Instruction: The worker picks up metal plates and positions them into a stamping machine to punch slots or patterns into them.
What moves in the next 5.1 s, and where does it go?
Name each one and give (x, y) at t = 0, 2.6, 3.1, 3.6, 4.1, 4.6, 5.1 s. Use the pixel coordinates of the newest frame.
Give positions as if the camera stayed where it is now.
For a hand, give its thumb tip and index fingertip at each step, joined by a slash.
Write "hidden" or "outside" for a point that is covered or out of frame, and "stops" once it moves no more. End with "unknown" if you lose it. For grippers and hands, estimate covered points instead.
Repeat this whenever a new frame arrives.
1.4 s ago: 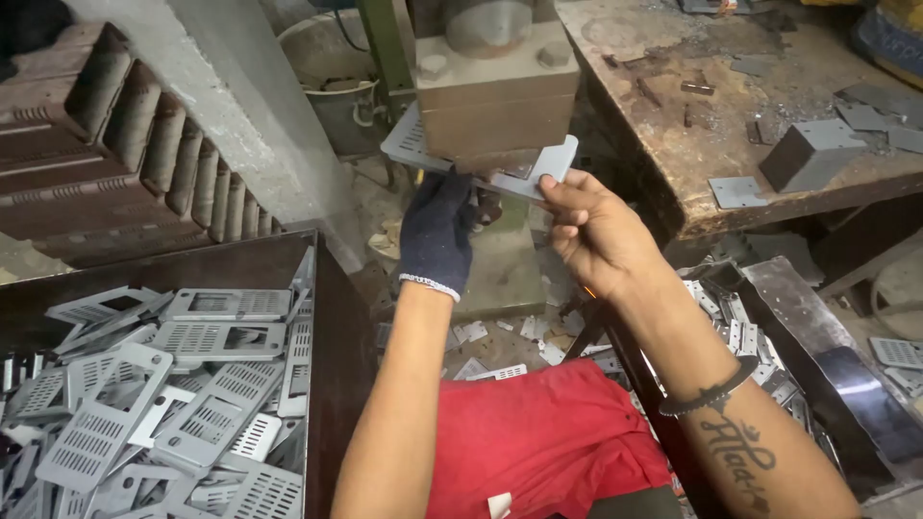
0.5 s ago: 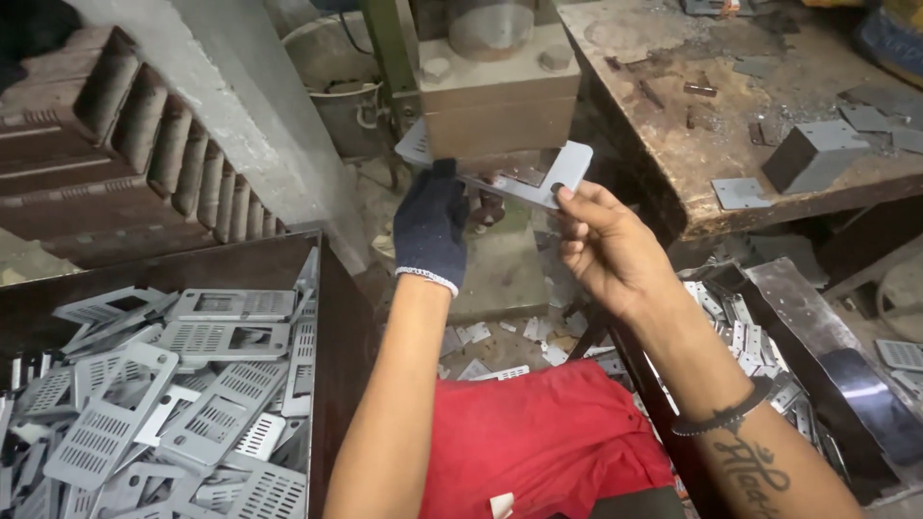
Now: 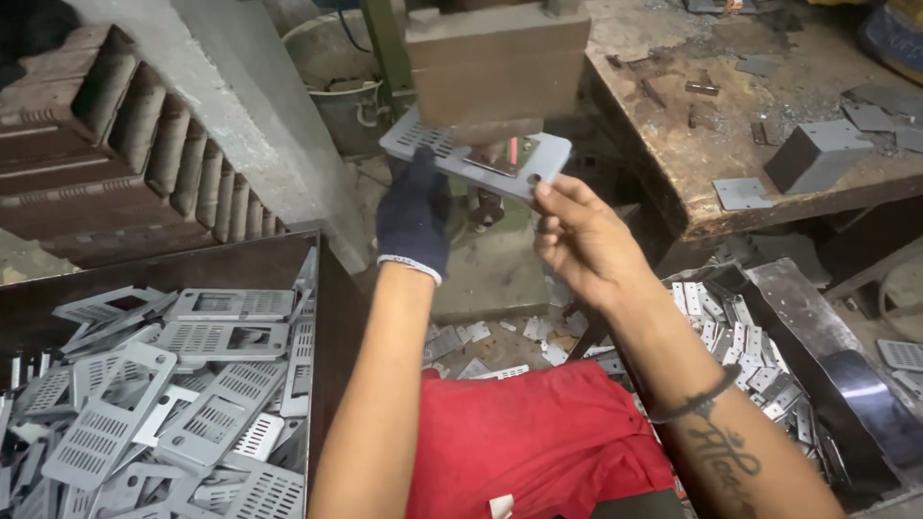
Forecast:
slotted metal panel with square window: (476, 153) hidden (541, 289) (552, 284) (560, 288) stops
small square metal plate: (743, 193) (719, 192) (566, 293) (559, 314) (564, 318) stops
right hand: (547, 188)/(551, 186) (715, 199)/(745, 197) (575, 309)/(584, 274) (570, 327)/(578, 291) (595, 297)/(595, 282) (597, 302)/(597, 284) (601, 301)/(601, 285)

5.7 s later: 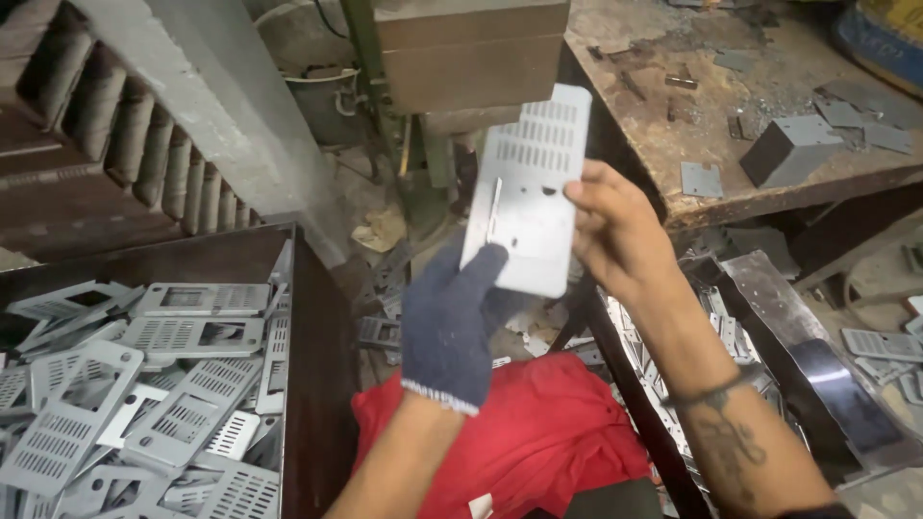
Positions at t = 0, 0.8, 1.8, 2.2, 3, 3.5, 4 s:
slotted metal panel with square window: (526, 187) (470, 169) (468, 164) (474, 168) (471, 170) stops
small square metal plate: (529, 219) (476, 186) stops
left hand: (491, 254)/(500, 226) (442, 215)/(447, 199) (442, 214)/(449, 198) (447, 213)/(454, 199) (443, 213)/(448, 202) (450, 227)/(452, 205) (455, 216)/(452, 194)
right hand: (575, 187)/(566, 169) (510, 156)/(507, 144) (512, 151)/(509, 143) (521, 152)/(517, 145) (515, 153)/(513, 148) (515, 152)/(509, 148) (514, 144)/(512, 135)

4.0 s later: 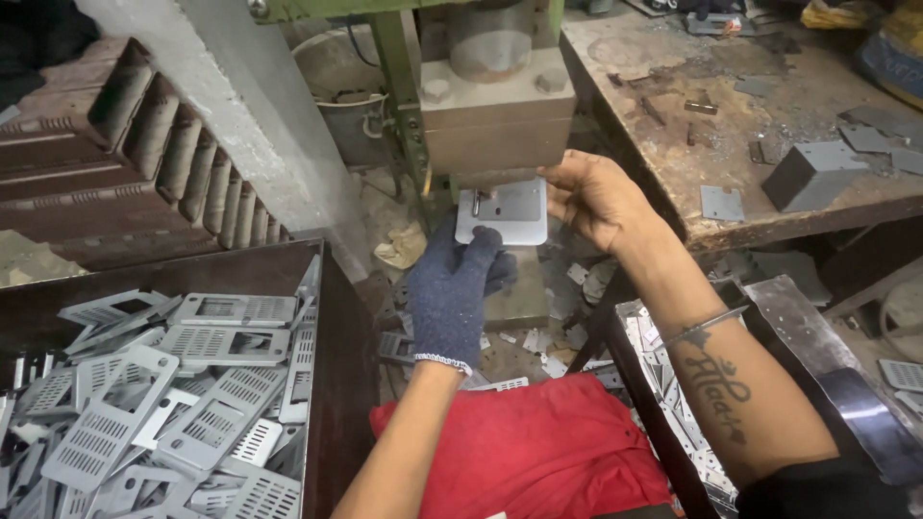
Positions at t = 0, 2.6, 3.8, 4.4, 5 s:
slotted metal panel with square window: (224, 420) hidden (504, 350) (498, 331) (485, 313)
small metal hinge: hidden hidden hidden (559, 326) (517, 348)
right hand: (545, 167)/(542, 158) (516, 340)/(504, 337) (659, 335)/(681, 325) (575, 327)/(573, 298) (525, 347)/(524, 335)

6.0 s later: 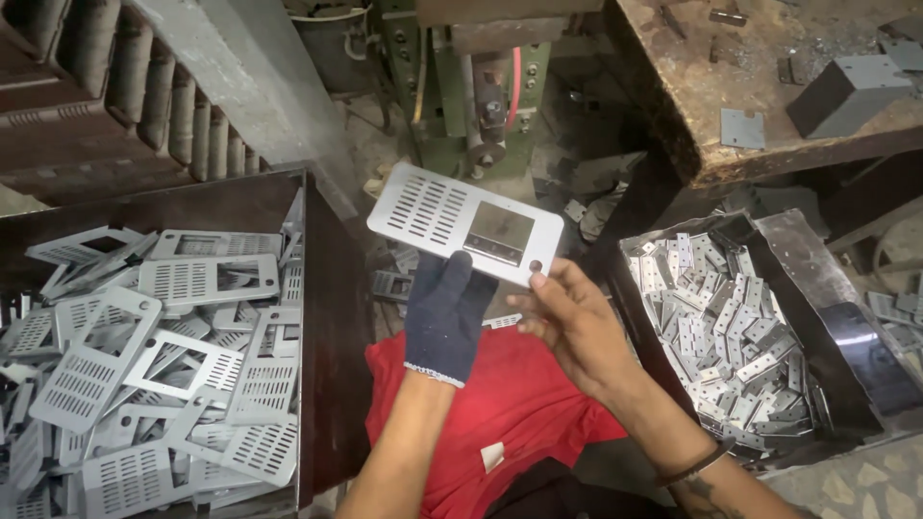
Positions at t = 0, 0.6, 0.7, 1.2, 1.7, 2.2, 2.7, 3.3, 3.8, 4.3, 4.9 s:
slotted metal panel with square window: (464, 225) (457, 228) (456, 229) (452, 204) (467, 78) (469, 86) (465, 90) (487, 90) (488, 94) (444, 90) (425, 98)
small metal hinge: (493, 251) (493, 253) (494, 252) (494, 226) (504, 96) (507, 99) (513, 100) (520, 102) hidden hidden hidden
left hand: (460, 259)/(450, 226) (438, 264)/(447, 251) (438, 266)/(446, 252) (429, 245)/(441, 240) (444, 102)/(459, 104) (449, 102)/(462, 108) (444, 103)/(459, 106) (430, 101)/(451, 101) (438, 100)/(447, 113) (401, 106)/(410, 102) (379, 106)/(390, 91)
right hand: (540, 279)/(533, 268) (545, 280)/(540, 269) (546, 278)/(540, 268) (562, 256)/(552, 244) (569, 110)/(571, 115) (569, 107)/(571, 112) (568, 106)/(568, 112) (586, 111)/(590, 114) (600, 121)/(595, 118) (548, 114)/(548, 114) (677, 151)/(681, 156)

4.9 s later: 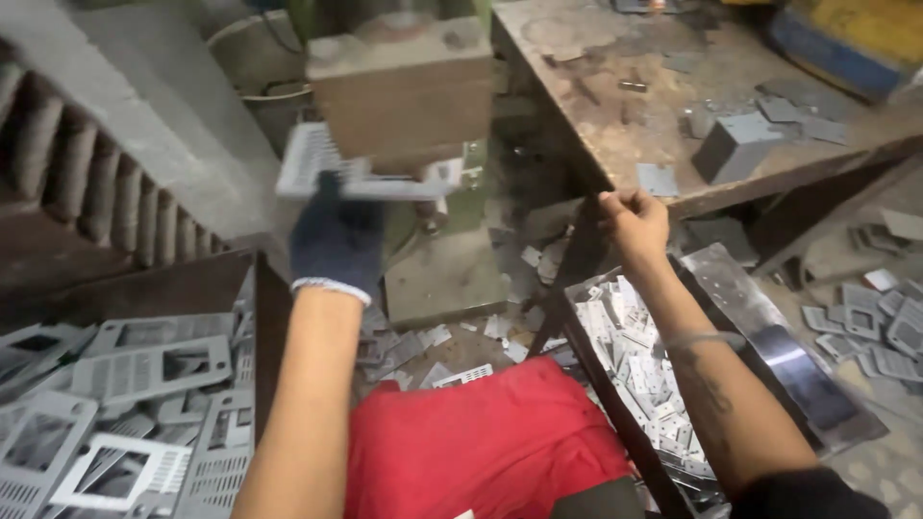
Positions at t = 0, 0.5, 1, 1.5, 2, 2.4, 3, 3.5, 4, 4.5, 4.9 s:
slotted metal panel with square window: (368, 170) (456, 468) (462, 370) (468, 269) (487, 271) (492, 264) (492, 261) (492, 261) (503, 239) (489, 223) (487, 224)
small square metal plate: (658, 179) (663, 177) (562, 202) (475, 303) (485, 309) (486, 302) (482, 299) (482, 300) (489, 282) (468, 264) (467, 264)
left hand: (324, 180)/(334, 166) (285, 430)/(309, 402) unknown
right hand: (605, 197)/(609, 201) (645, 188)/(694, 182) (582, 219)/(588, 199) (496, 305)/(505, 275) (518, 276)/(519, 256) (522, 273)/(521, 265) (524, 272)/(518, 264) (525, 271)/(518, 263) (539, 248)/(536, 243) (530, 225)/(524, 223) (528, 224)/(525, 222)

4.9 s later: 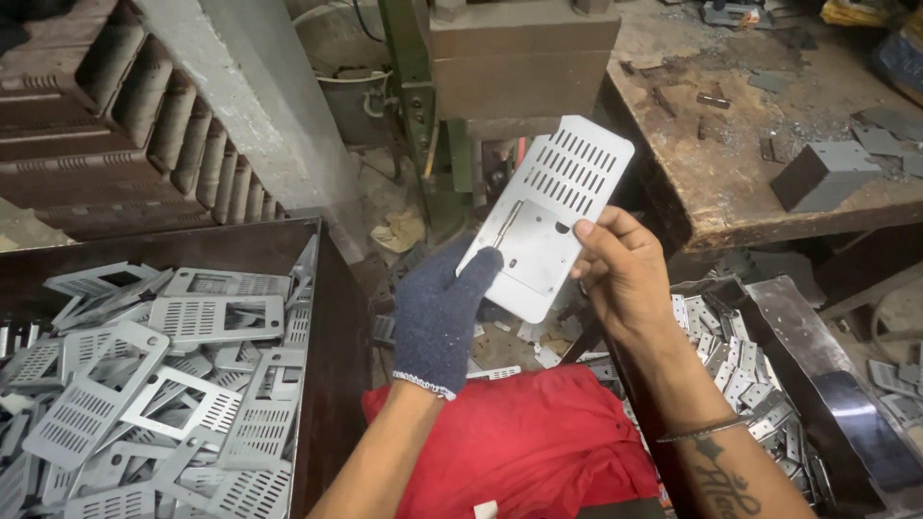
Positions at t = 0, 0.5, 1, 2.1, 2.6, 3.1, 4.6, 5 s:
slotted metal panel with square window: (545, 218) (520, 188) (511, 190) (522, 174) (520, 173) (620, 256) hidden hidden
small square metal plate: (537, 245) (514, 201) (511, 200) (516, 179) (518, 182) (592, 280) hidden hidden
stack of small square metal plates: (824, 176) (824, 176) (824, 176) (824, 176) (824, 176) (824, 176) (839, 163) (812, 169)
left hand: (491, 257)/(498, 240) (465, 210)/(477, 206) (464, 208)/(476, 207) (467, 207)/(472, 200) (471, 200)/(472, 191) (528, 293)/(534, 271) (835, 202)/(807, 173) (806, 205)/(763, 177)
right hand: (585, 223)/(582, 221) (555, 175)/(561, 180) (550, 175)/(567, 185) (559, 156)/(573, 166) (563, 152)/(575, 160) (655, 270)/(644, 265) (781, 217)/(839, 202) (761, 225)/(828, 201)

